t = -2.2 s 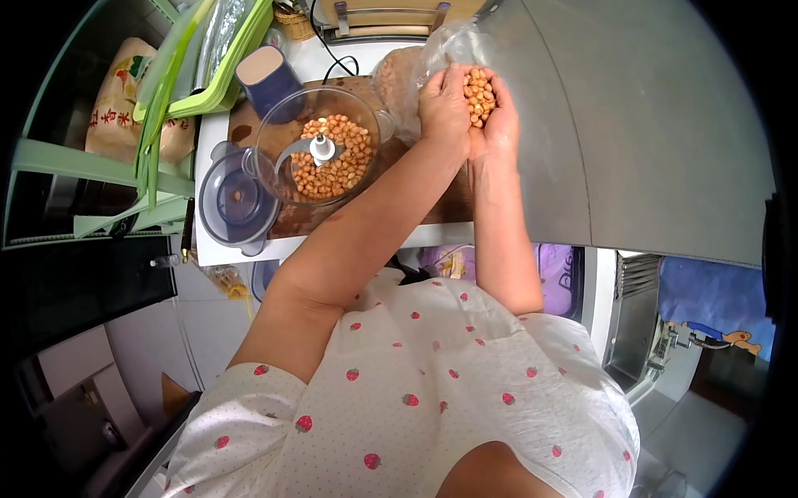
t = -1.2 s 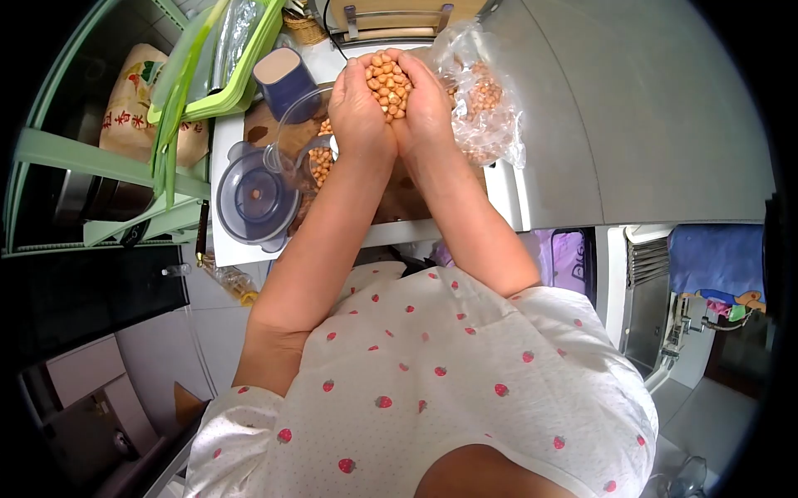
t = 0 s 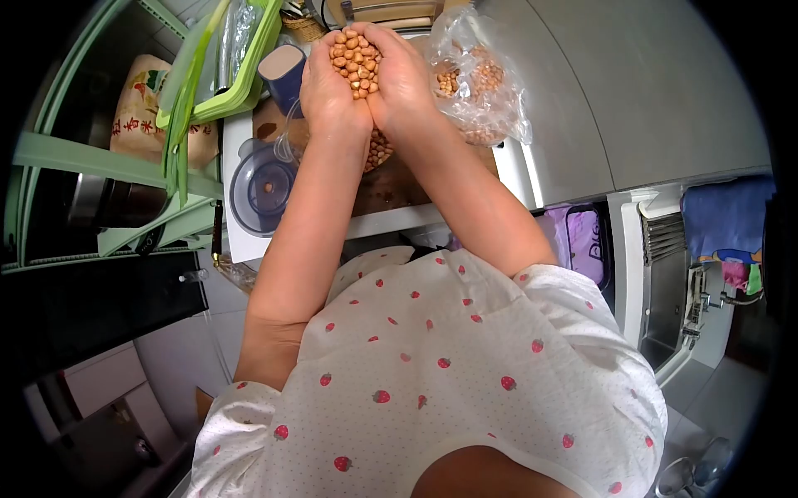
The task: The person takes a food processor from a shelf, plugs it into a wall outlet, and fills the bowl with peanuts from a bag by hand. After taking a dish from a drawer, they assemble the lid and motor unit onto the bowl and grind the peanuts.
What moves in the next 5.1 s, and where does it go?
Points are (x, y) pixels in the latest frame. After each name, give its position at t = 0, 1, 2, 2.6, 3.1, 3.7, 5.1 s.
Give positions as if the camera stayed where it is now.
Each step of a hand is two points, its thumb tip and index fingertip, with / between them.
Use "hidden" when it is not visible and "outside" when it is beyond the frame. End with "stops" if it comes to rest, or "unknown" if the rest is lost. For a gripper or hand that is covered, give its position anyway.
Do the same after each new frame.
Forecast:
handful of peanuts: (355, 62) (383, 78) (485, 86) (436, 68) (443, 65) hidden hidden
left hand: (321, 43)/(336, 37) (343, 58)/(363, 54) (463, 68)/(471, 71) (419, 55)/(426, 56) (426, 49)/(432, 46) (428, 26)/(444, 27) (416, 31)/(450, 30)
right hand: (369, 28)/(361, 30) (392, 49)/(380, 49) (490, 71)/(480, 69) (439, 53)/(430, 55) (450, 45)/(441, 46) (454, 42)/(445, 43) (462, 67)/(460, 57)

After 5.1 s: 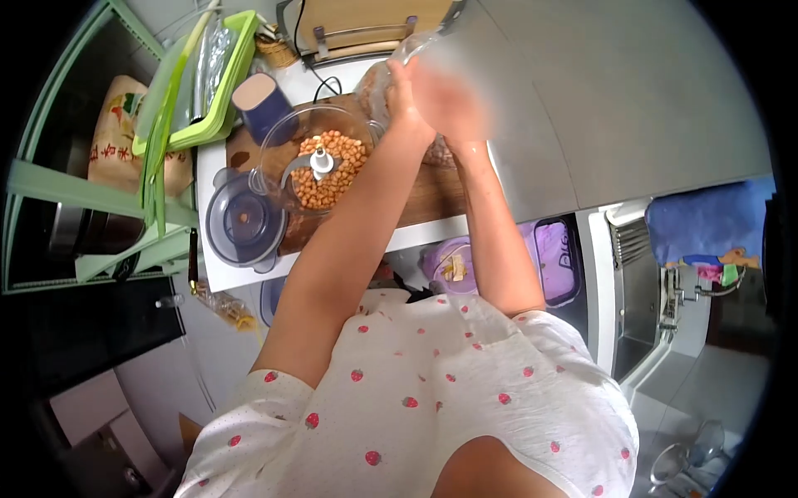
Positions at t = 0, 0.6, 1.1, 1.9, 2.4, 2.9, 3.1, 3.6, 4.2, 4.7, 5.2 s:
left hand: (387, 62)/(420, 58) (413, 70)/(425, 73) (425, 57)/(438, 61) (544, 304)/(549, 303) (535, 476)/(536, 474) outside outside outside outside outside outside
right hand: (431, 97)/(429, 87) (430, 94)/(435, 90) (431, 79)/(432, 70) (540, 315)/(546, 303) (530, 473)/(535, 466) outside outside outside outside outside outside

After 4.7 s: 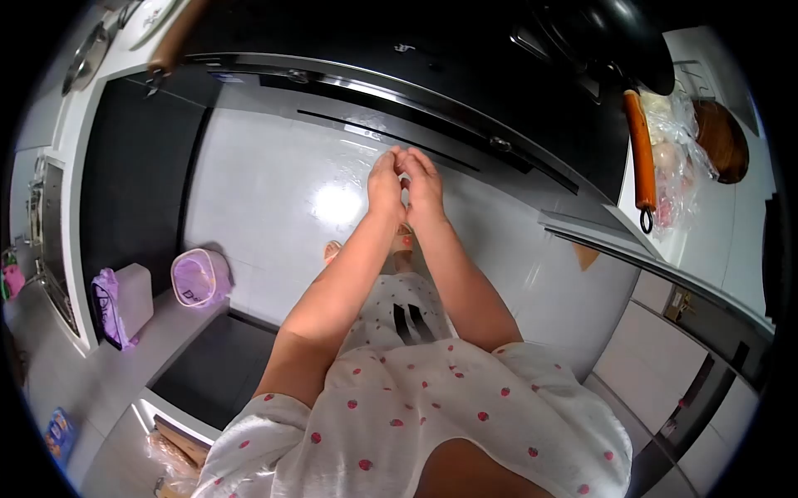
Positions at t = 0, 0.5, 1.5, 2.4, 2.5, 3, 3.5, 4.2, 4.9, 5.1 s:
black dish drawer: (397, 121) (417, 121) (400, 164) (385, 166) stops
left hand: (392, 155)/(400, 147) (414, 121)/(424, 125) (399, 169)/(409, 175) (399, 185)/(405, 187) (396, 187)/(403, 188) (378, 166)/(386, 162) (380, 146)/(388, 143) (361, 118)/(363, 115) (376, 107)/(371, 109) (371, 103)/(368, 106)
right hand: (407, 158)/(405, 150) (451, 130)/(444, 129) (435, 179)/(430, 177) (427, 190)/(420, 193) (419, 193)/(414, 194) (408, 168)/(406, 163) (405, 147)/(402, 144) (369, 126)/(372, 121) (380, 126)/(394, 117) (377, 127)/(389, 118)

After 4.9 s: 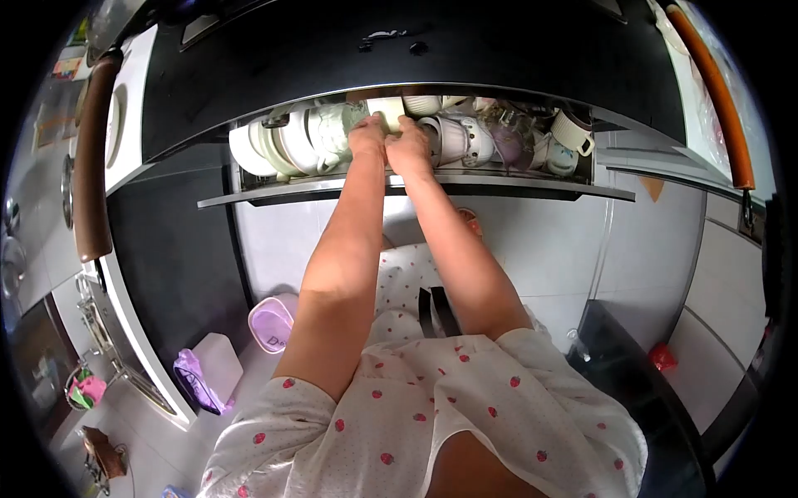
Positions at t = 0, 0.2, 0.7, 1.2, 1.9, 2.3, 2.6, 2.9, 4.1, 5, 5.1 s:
cream two-handled dish: (379, 115) (374, 116) (359, 128) (354, 131) (341, 135) (339, 138) (335, 139) (339, 156) (392, 242) (260, 319) (225, 339)
left hand: (378, 113)/(375, 117) (371, 112)/(369, 117) (341, 120)/(345, 120) (324, 131)/(334, 131) (313, 145)/(322, 143) (311, 155)/(322, 149) (306, 162)/(315, 148) (307, 185)/(313, 170) (389, 258)/(389, 237) (304, 353)/(289, 345) (271, 379)/(250, 371)
right hand: (390, 136)/(402, 118) (389, 138)/(399, 121) (390, 140)/(398, 124) (385, 142)/(387, 124) (378, 130)/(393, 128) (386, 147)/(391, 144) (390, 143)/(391, 138) (401, 153)/(399, 155) (417, 148)/(422, 132) (250, 307)/(245, 275) (228, 333)/(211, 295)

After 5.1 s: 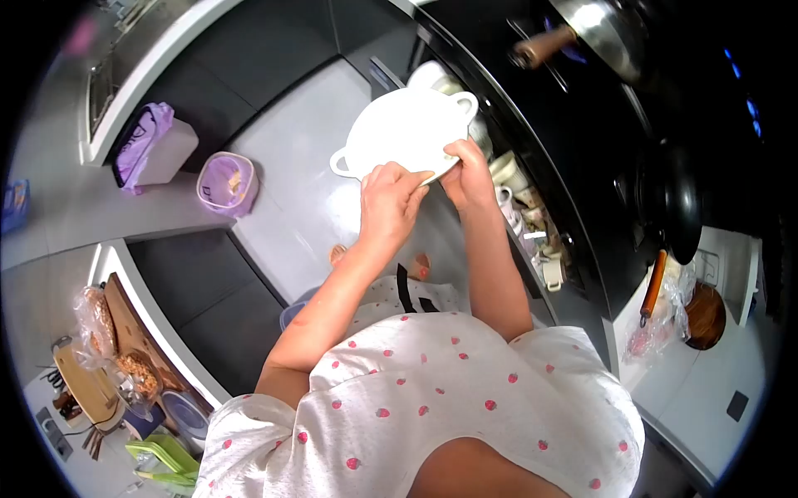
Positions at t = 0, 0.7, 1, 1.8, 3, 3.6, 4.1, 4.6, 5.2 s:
cream two-handled dish: (404, 137) (276, 27) outside outside outside outside outside hidden hidden
left hand: (419, 190)/(422, 170) (252, 52)/(252, 45) (230, 16)/(229, 14) outside outside (132, 51)/(141, 45) (83, 265)/(87, 251) (155, 402)/(154, 394) (151, 426)/(152, 421)
right hand: (449, 144)/(437, 117) (312, 12)/(314, 13) outside outside outside (143, 40)/(146, 41) (81, 250)/(81, 252) (100, 339)/(102, 340) (117, 387)/(115, 390)

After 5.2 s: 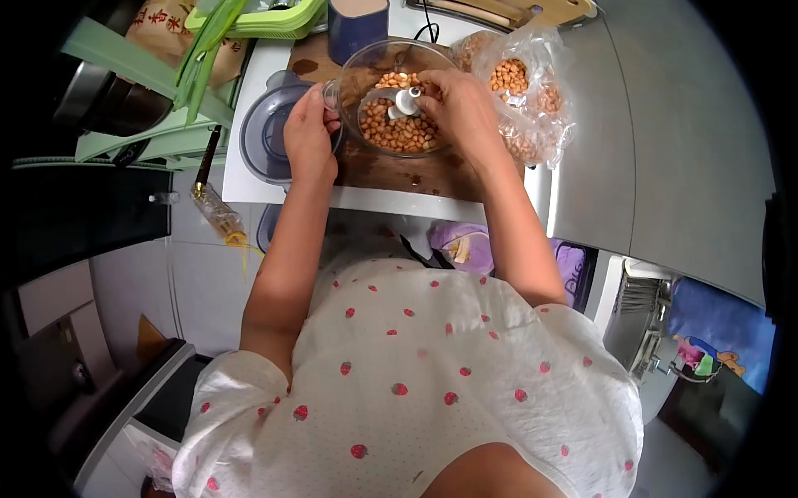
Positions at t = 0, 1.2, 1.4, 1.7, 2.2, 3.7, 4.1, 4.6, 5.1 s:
translucent blue processor lid: (282, 134) (282, 134) (282, 134) (282, 134) (293, 131) (394, 95) (404, 101) stops
left hand: (314, 92)/(325, 86) (325, 84)/(333, 79) (326, 84)/(334, 80) (303, 98)/(311, 91) (252, 143)/(242, 137) (316, 94)/(310, 77) (325, 94)/(318, 86) (319, 91)/(327, 83) (320, 88)/(332, 81)
right hand: (424, 99)/(427, 85) (465, 70)/(471, 63) (414, 48)/(429, 27) (381, 32)/(396, 11) (287, 191)/(269, 164) (467, 102)/(473, 78) (476, 100)/(475, 81) (480, 97)/(481, 82) (506, 104)/(503, 98)

